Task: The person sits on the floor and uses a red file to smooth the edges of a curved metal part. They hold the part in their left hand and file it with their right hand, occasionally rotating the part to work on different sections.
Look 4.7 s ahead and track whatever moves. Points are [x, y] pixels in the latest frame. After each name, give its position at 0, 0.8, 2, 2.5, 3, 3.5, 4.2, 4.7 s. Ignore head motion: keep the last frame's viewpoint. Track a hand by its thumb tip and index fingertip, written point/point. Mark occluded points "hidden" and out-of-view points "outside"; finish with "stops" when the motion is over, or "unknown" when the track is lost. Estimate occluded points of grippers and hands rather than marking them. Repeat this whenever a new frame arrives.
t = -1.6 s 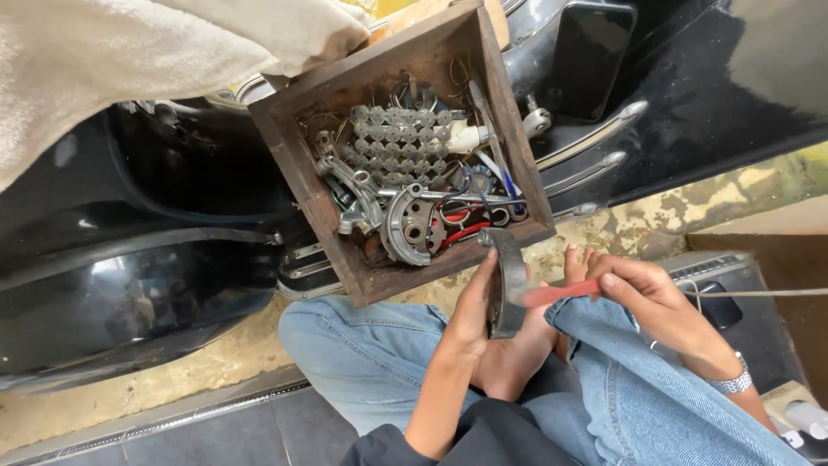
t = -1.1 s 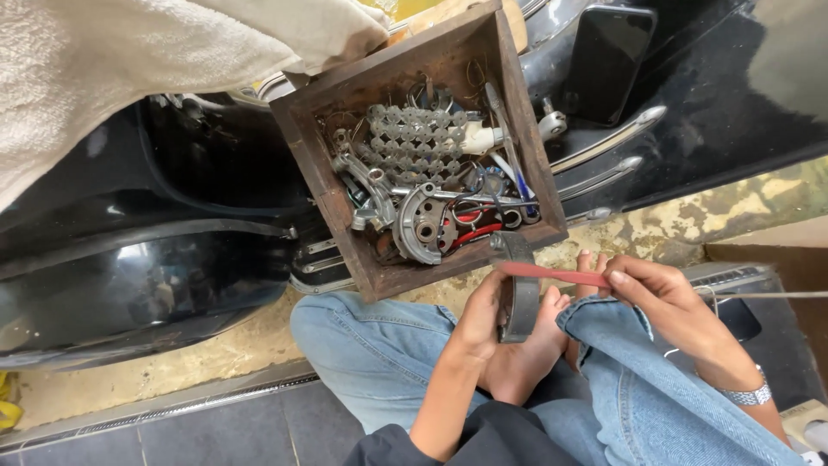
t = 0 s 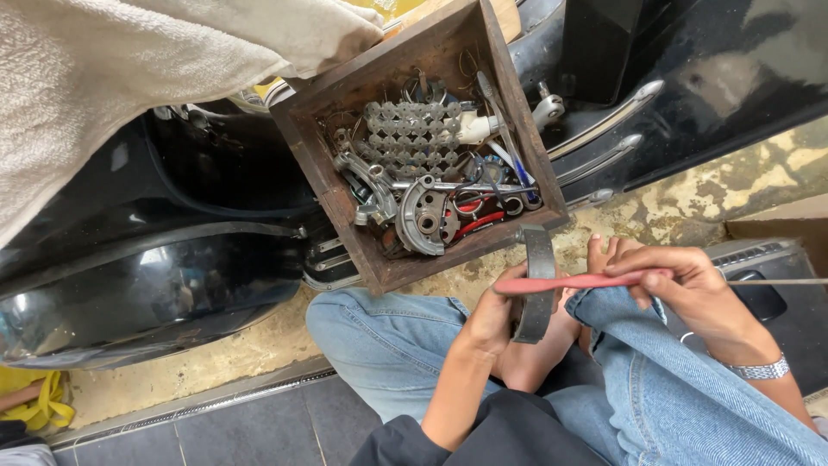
curved gray metal brake shoe: [538, 274] [538, 288] [536, 284] [541, 292] stops
red-handled wire brush (file): [582, 281] [605, 281] [597, 272] [604, 259] [603, 262] [602, 262] [593, 288] [589, 288]
right hand: [639, 280]/[617, 271] [660, 242]/[635, 250] [648, 245]/[631, 249] [653, 236]/[638, 242] [650, 236]/[635, 242] [648, 236]/[634, 240] [635, 252]/[618, 260] [631, 250]/[617, 258]

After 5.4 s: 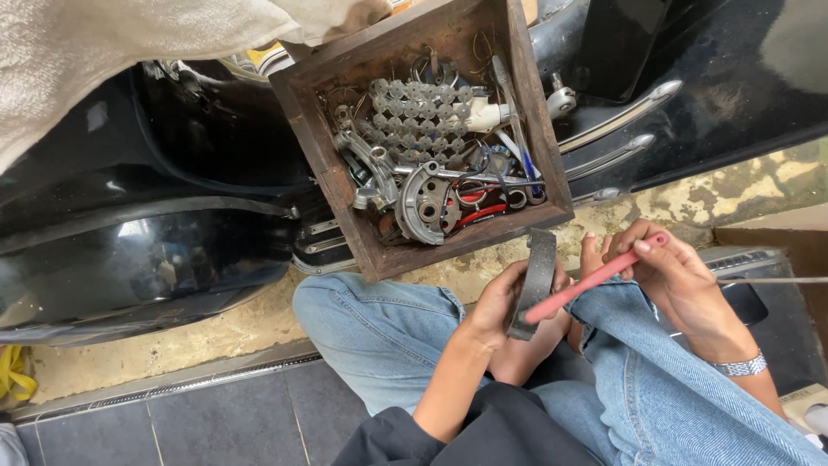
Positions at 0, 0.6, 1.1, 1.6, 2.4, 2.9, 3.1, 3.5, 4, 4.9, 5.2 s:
red-handled wire brush (file): [598, 277] [602, 268] [599, 275] [592, 283] [608, 260] [608, 253] [598, 276] [602, 272] [599, 275] [603, 258] [591, 278]
right hand: [643, 242]/[625, 250] [653, 238]/[635, 242] [647, 242]/[629, 249] [638, 250]/[618, 255] [657, 234]/[642, 237] [658, 230]/[644, 233] [643, 241]/[628, 250] [647, 235]/[632, 246] [644, 239]/[628, 248] [652, 230]/[636, 235] [635, 242]/[618, 251]

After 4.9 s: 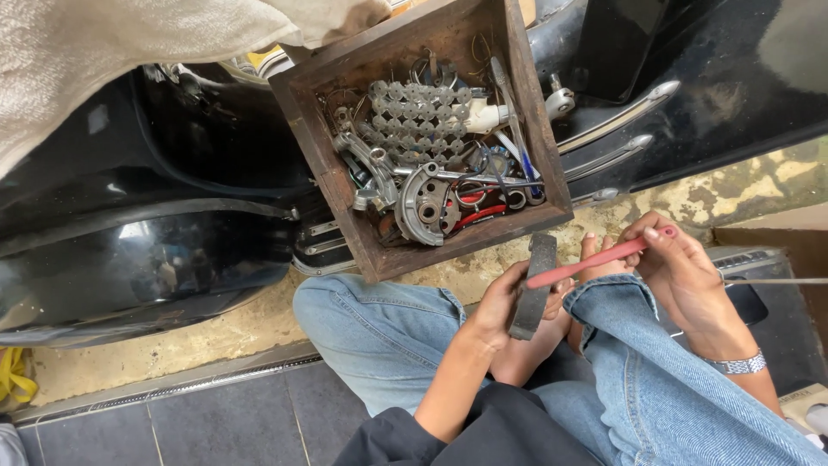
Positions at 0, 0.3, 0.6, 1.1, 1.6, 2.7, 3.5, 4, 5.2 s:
red-handled wire brush (file): [602, 259] [590, 279] [596, 268] [596, 278] [594, 276] [592, 271] [601, 257] [598, 263] [594, 263]
right hand: [651, 231]/[635, 236] [634, 243]/[617, 252] [643, 235]/[627, 243] [638, 242]/[622, 251] [639, 240]/[622, 248] [637, 240]/[621, 246] [648, 230]/[634, 235] [645, 233]/[630, 239] [641, 233]/[627, 239]

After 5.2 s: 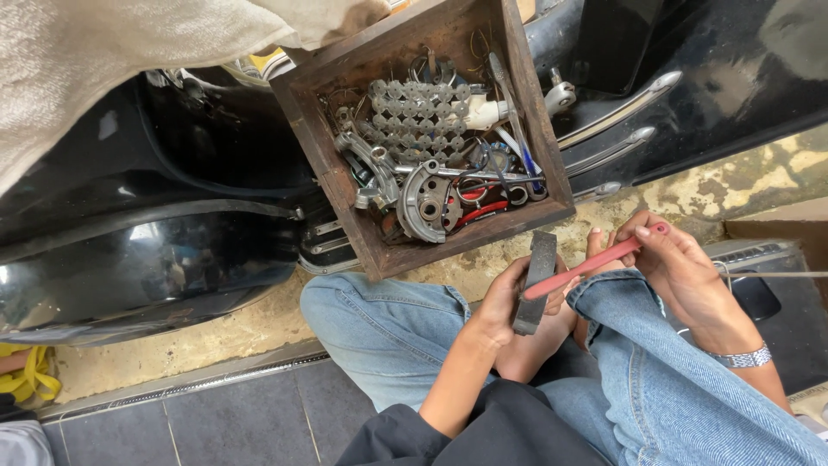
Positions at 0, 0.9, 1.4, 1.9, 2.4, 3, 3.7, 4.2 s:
red-handled wire brush (file): [596, 261] [594, 265] [593, 268] [593, 269] [596, 262] [588, 280] [585, 276] [590, 265]
right hand: [643, 230]/[630, 236] [640, 232]/[624, 241] [636, 234]/[621, 242] [637, 234]/[622, 244] [641, 231]/[627, 239] [631, 243]/[612, 250] [629, 240]/[608, 245] [641, 227]/[623, 237]

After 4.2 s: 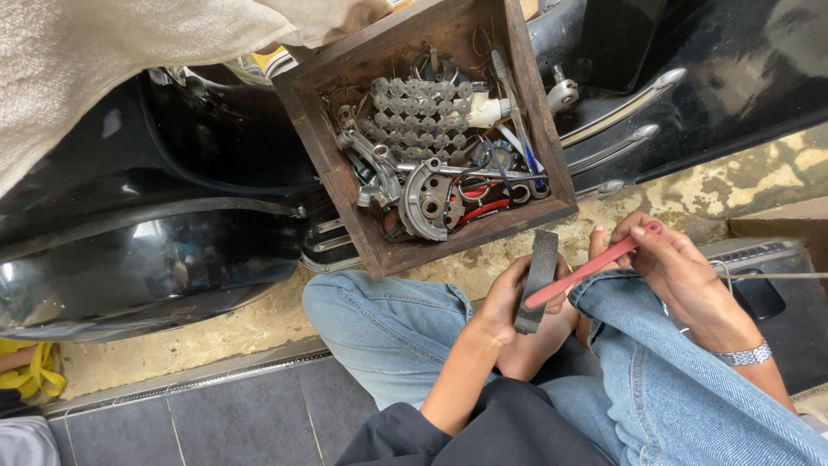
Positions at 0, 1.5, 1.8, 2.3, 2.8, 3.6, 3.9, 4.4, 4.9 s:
curved gray metal brake shoe: [540, 280] [617, 227] [618, 228] [600, 211] [596, 235] [573, 257] [516, 255] [520, 252] [544, 239]
red-handled wire brush (file): [594, 264] [625, 190] [622, 189] [613, 178] [617, 198] [593, 203] [632, 226] [589, 267] [569, 197]
left hand: [535, 255]/[565, 272] [563, 262]/[589, 271] [648, 359]/[635, 388] [727, 424]/outside [663, 351]/[660, 444] [562, 242]/[595, 239] [511, 236]/[534, 240] [502, 247]/[525, 233] [544, 258]/[550, 234]
right hand: [645, 227]/[627, 237] [621, 235]/[620, 215] [618, 237]/[614, 216] [608, 231]/[605, 207] [608, 255]/[611, 235] [592, 274]/[582, 246] [650, 262]/[626, 257] [649, 246]/[624, 289] [557, 263]/[566, 226]

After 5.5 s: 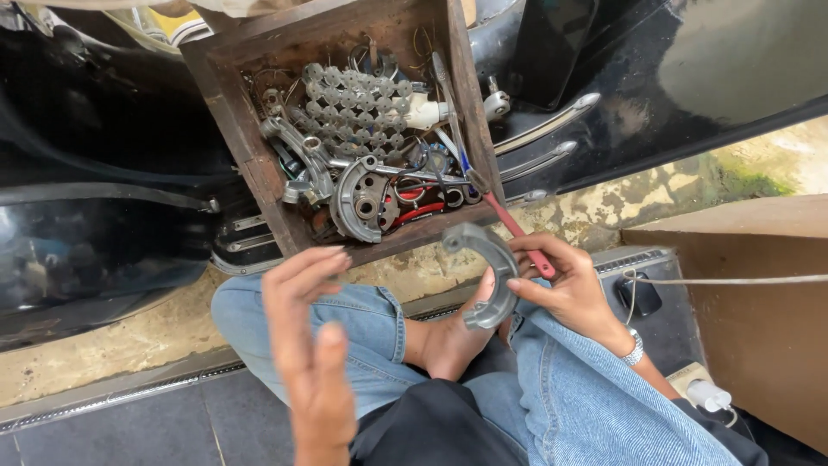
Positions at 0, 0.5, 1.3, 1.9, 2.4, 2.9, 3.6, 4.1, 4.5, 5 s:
curved gray metal brake shoe: [497, 269] [512, 256] [512, 257] [486, 244] [452, 263] [466, 281] [468, 276] [476, 277] stops
red-handled wire brush (file): [511, 224] [523, 217] [524, 216] [511, 199] [538, 232] [523, 285] [509, 302] [527, 279] [539, 260] [541, 260]
left hand: [348, 319]/[352, 258] [424, 307]/[433, 319] [487, 269]/[506, 314] [447, 289]/[452, 256] [444, 280]/[476, 270] [445, 290]/[480, 279] [456, 286]/[489, 293] [452, 296]/[478, 284] [451, 294]/[479, 284] [455, 297]/[467, 286]
right hand: [510, 289]/[507, 248] [517, 274]/[527, 237] [515, 271]/[526, 236] [487, 272]/[503, 226] [594, 250]/[550, 234] [575, 252]/[542, 268] [563, 235]/[530, 260] [556, 252]/[547, 255] [570, 247]/[555, 243] [569, 243]/[559, 239]

